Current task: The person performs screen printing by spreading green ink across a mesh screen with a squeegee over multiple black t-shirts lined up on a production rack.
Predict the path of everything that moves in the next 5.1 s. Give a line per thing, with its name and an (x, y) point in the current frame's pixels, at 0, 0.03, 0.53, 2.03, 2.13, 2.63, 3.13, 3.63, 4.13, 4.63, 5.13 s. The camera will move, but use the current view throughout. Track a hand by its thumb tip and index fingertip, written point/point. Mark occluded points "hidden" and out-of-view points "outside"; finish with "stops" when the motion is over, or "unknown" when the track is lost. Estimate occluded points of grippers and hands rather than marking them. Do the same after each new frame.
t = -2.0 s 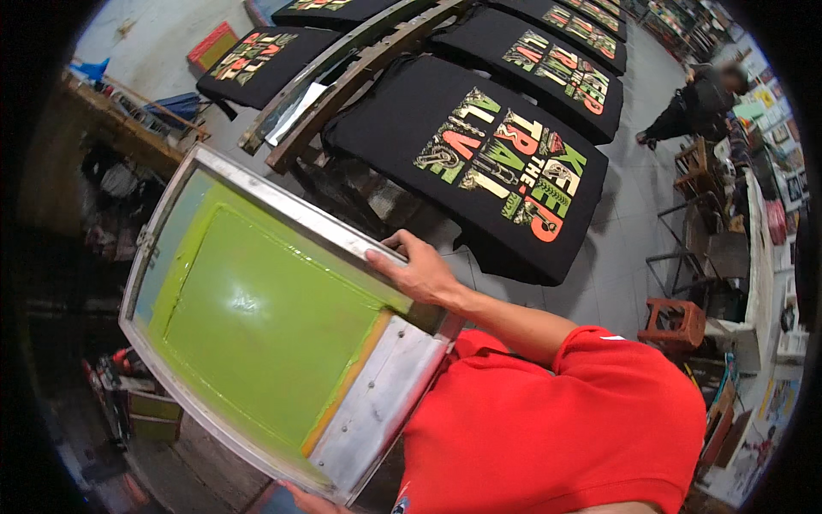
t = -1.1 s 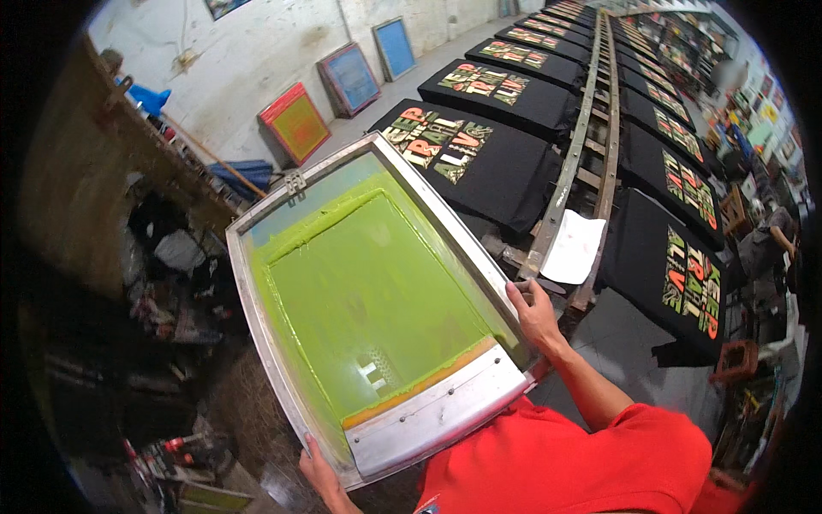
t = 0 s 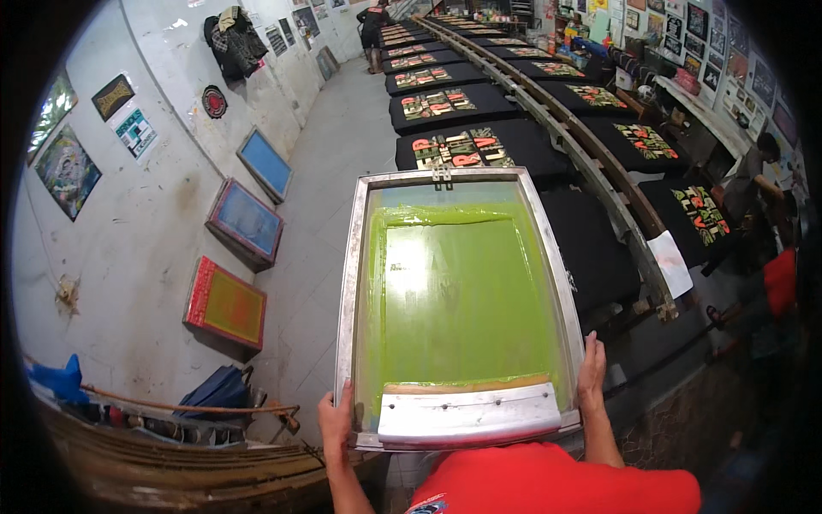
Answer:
aluminum printing screen with green ink: (456, 302) (455, 298) (490, 254) (517, 299) (516, 300) (519, 288) (515, 277) stops
metal-handled squeegee: (469, 411) (463, 406) (431, 324) (418, 286) (418, 288) (416, 271) (423, 263) (439, 270) (585, 238) (445, 270) (409, 274)
left hand: (348, 381)/(347, 397) (345, 374)/(344, 390) (359, 254)/(349, 274) (429, 208)/(421, 217) (429, 210)/(425, 219) (426, 195)/(435, 200) (410, 233)/(433, 226) (433, 233)/(442, 232) (567, 213)/(574, 205) (431, 239)/(446, 231) (391, 241)/(411, 237)
right hand: (593, 330)/(583, 339) (590, 331)/(578, 340) (564, 333)/(556, 341) (488, 374)/(481, 390) (487, 375)/(480, 391) (419, 316)/(446, 314) (419, 311)/(436, 302) (451, 323)/(456, 313) (605, 281)/(607, 276) (457, 320)/(462, 317) (409, 321)/(417, 320)

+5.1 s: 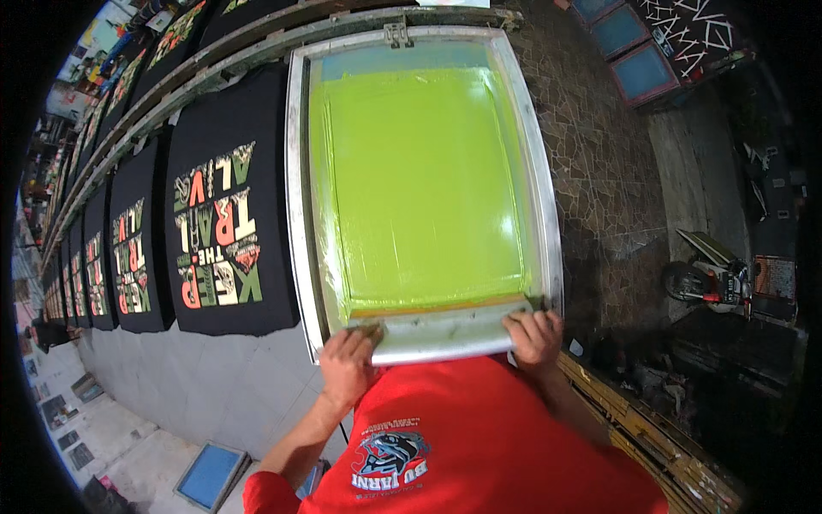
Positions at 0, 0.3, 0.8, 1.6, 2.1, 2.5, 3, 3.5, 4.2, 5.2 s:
aluminum printing screen with green ink: (420, 186) (420, 186) (420, 186) (420, 186) (420, 186) (420, 186) (420, 186) (420, 186) (419, 184) (278, 218)
metal-handled squeegee: (442, 332) (432, 269) (401, 80) (435, 322) (438, 326) (412, 172) (407, 119) (437, 325) (437, 323) (298, 358)
left hand: (378, 358)/(378, 329) (366, 289)/(373, 266) (350, 95)/(336, 80) (375, 342)/(377, 320) (372, 350)/(377, 327) (350, 196)/(352, 171) (344, 144)/(329, 124) (386, 358)/(379, 338) (300, 320)/(310, 328) (194, 334)/(209, 343)
right hand: (513, 327)/(510, 317) (507, 267)/(501, 258) (465, 88)/(463, 66) (508, 313)/(505, 307) (508, 319)/(504, 311) (493, 168)/(483, 160) (491, 136)/(490, 108) (507, 333)/(495, 316) (556, 271)/(558, 270) (408, 267)/(423, 262)

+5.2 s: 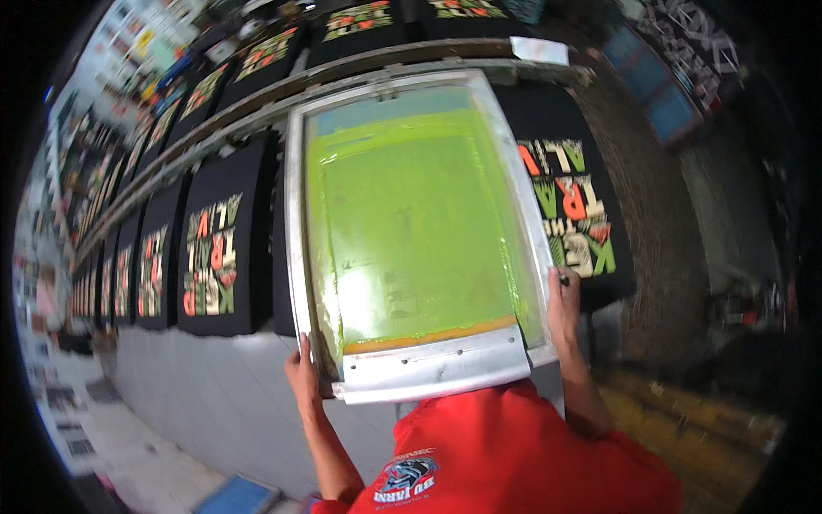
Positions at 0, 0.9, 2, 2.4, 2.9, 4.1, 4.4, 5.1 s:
aluminum printing screen with green ink: (411, 231) (362, 231) stops
metal-handled squeegee: (435, 364) (351, 352) (346, 344) (336, 329) (343, 320) (349, 346) (348, 352) (349, 149)
left hand: (300, 339)/(309, 354) (259, 314)/(268, 330) (260, 319)/(260, 305) (296, 341)/(292, 316) (289, 327)/(292, 312) (303, 360)/(304, 335) (299, 367)/(302, 345) (300, 170)/(300, 156)
right hand: (548, 271)/(552, 272) (469, 273)/(484, 285) (395, 365)/(395, 351) (396, 320)/(392, 308) (406, 311)/(399, 299) (418, 345)/(416, 340) (416, 354)/(415, 348) (393, 146)/(391, 133)

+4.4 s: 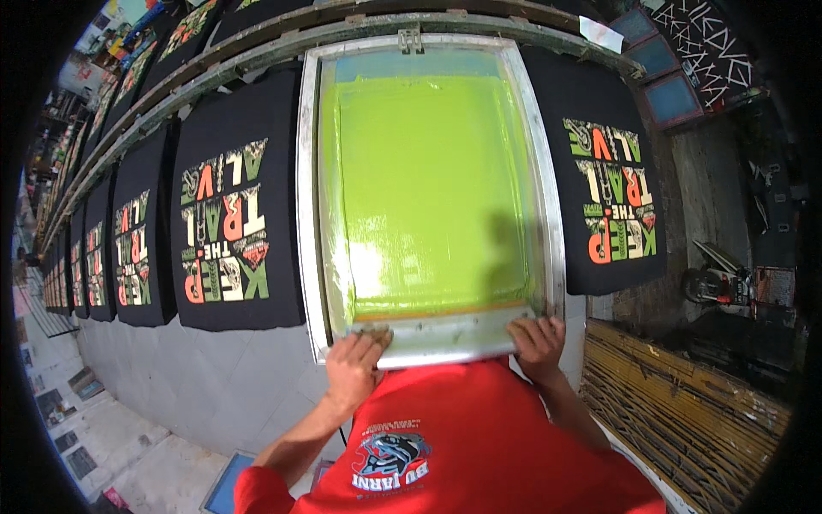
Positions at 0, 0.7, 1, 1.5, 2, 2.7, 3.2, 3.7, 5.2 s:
aluminum printing screen with green ink: (429, 193) (429, 193) (429, 193) (429, 193) (429, 193) (429, 193) (429, 193) (429, 193) (300, 212)
metal-handled squeegee: (446, 335) (426, 95) (410, 86) (443, 320) (443, 338) (422, 98) (436, 290) (439, 329) (311, 359)
left hand: (382, 359)/(389, 334) (357, 111)/(356, 94) (360, 94)/(353, 82) (382, 339)/(382, 316) (382, 360)/(386, 338) (367, 115)/(358, 98) (370, 317)/(367, 294) (401, 368)/(393, 343) (210, 328)/(224, 336)
right hand: (518, 330)/(515, 324) (479, 101)/(479, 86) (470, 92)/(474, 77) (514, 313)/(510, 306) (515, 334)/(512, 328) (487, 106)/(484, 90) (513, 284)/(509, 274) (485, 352)/(501, 322) (445, 261)/(448, 256)

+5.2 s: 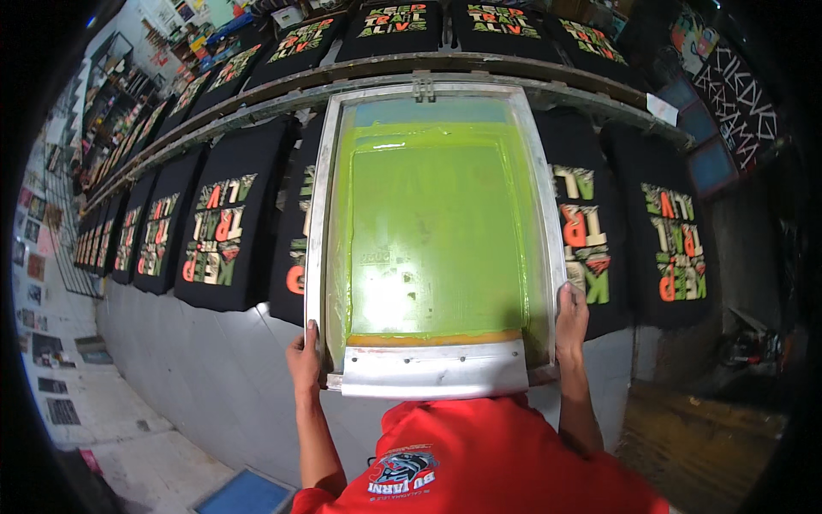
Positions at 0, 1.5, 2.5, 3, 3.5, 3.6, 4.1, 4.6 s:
aluminum printing screen with green ink: (433, 231) (371, 226) stops
metal-handled squeegee: (434, 366) (333, 334) (344, 229) (359, 157) (340, 326) (341, 320) (347, 284) (363, 132)
left hand: (316, 322)/(322, 337) (245, 294)/(250, 288) (293, 236)/(297, 218) (321, 167)/(318, 154) (294, 335)/(296, 315) (292, 333)/(295, 312) (302, 295)/(304, 274) (325, 144)/(320, 131)
right hand: (568, 285)/(564, 285) (375, 367)/(379, 344) (413, 237)/(408, 226) (418, 155)/(413, 152) (408, 342)/(403, 333) (408, 339)/(403, 328) (411, 297)/(407, 287) (412, 140)/(414, 121)

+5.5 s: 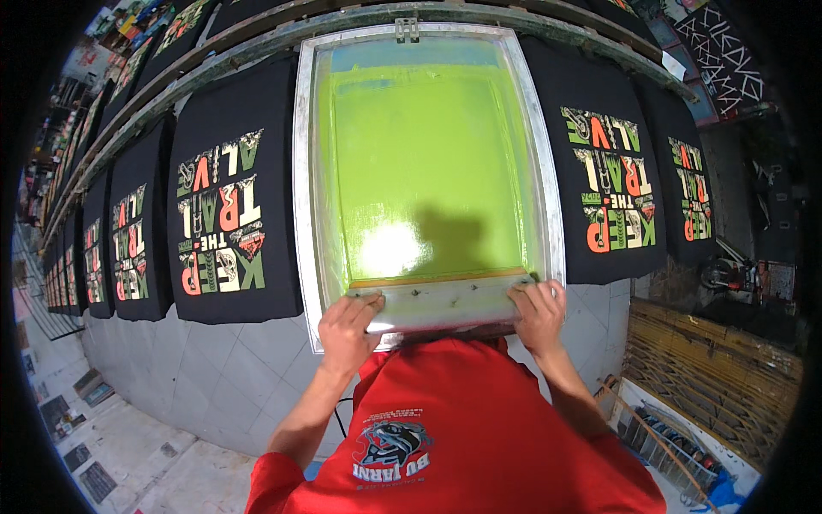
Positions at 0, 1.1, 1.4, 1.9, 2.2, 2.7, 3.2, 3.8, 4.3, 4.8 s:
aluminum printing screen with green ink: (426, 176) (426, 176) (426, 176) (426, 176) (429, 176) (423, 175) (296, 198) (246, 206) (246, 201) (259, 197)
metal-handled squeegee: (443, 302) (414, 73) (439, 287) (438, 319) (440, 312) (439, 319) (302, 341) (233, 323) (241, 314) (225, 326)
left hand: (380, 329)/(380, 305) (354, 97)/(335, 80) (363, 313)/(373, 282) (381, 346)/(367, 317) (301, 311)/(319, 331) (299, 280)/(309, 293) (199, 311)/(211, 315) (169, 295)/(177, 295) (174, 293)/(180, 289) (154, 298)/(161, 287)
right hand: (517, 303)/(513, 295) (475, 88)/(477, 61) (516, 283)/(505, 271) (504, 331)/(514, 304) (555, 278)/(563, 279) (562, 224)/(562, 229) (431, 246)/(445, 244) (315, 254)/(341, 261) (313, 260)/(339, 252) (259, 348)/(259, 340)

